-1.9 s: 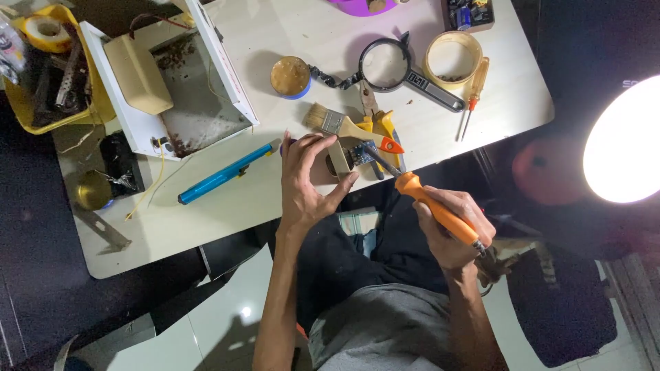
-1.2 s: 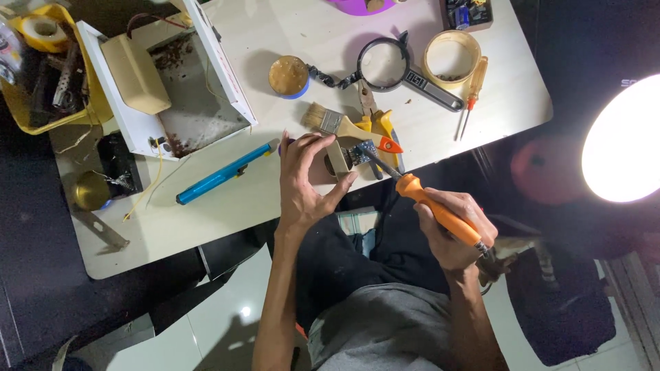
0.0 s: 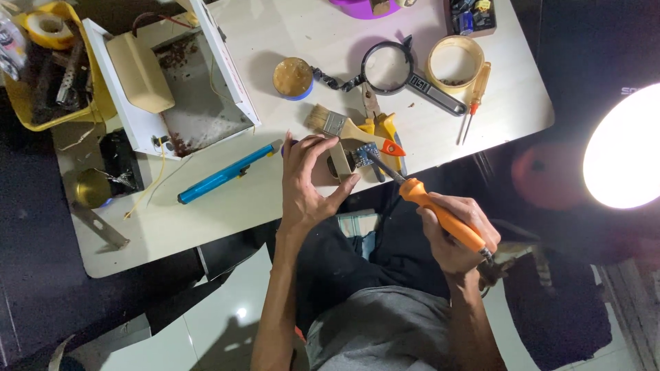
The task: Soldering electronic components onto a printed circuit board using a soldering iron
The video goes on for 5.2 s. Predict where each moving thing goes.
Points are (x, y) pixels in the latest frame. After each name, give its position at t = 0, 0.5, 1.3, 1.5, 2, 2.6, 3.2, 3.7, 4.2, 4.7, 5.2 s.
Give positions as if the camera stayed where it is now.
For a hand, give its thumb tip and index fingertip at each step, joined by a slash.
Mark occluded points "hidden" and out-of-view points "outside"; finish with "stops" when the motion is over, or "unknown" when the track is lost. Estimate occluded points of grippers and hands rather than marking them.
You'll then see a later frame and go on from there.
orange-handled soldering iron: (423, 199) (422, 196) (422, 195) (421, 197) (425, 200) (422, 196) (455, 194) (477, 198) (478, 201) (441, 223) (426, 224)
small blue circuit board with metal bracket: (353, 158) (352, 158) (353, 159) (353, 158) (353, 158) (352, 158) (354, 159) (357, 162) (367, 170) stops
left hand: (361, 176)/(336, 139) (360, 176)/(336, 140) (361, 177)/(336, 139) (361, 177)/(336, 138) (360, 177)/(336, 139) (360, 177)/(336, 139) (366, 181)/(336, 135) (368, 185)/(341, 141) (373, 190)/(352, 152) stops
right hand: (422, 206)/(434, 201) (421, 204)/(433, 199) (422, 201)/(433, 198) (418, 203)/(430, 200) (424, 206)/(435, 203) (422, 203)/(432, 199) (456, 212)/(466, 196) (472, 220)/(491, 202) (472, 221)/(493, 205) (436, 233)/(454, 226) (423, 230)/(435, 222)

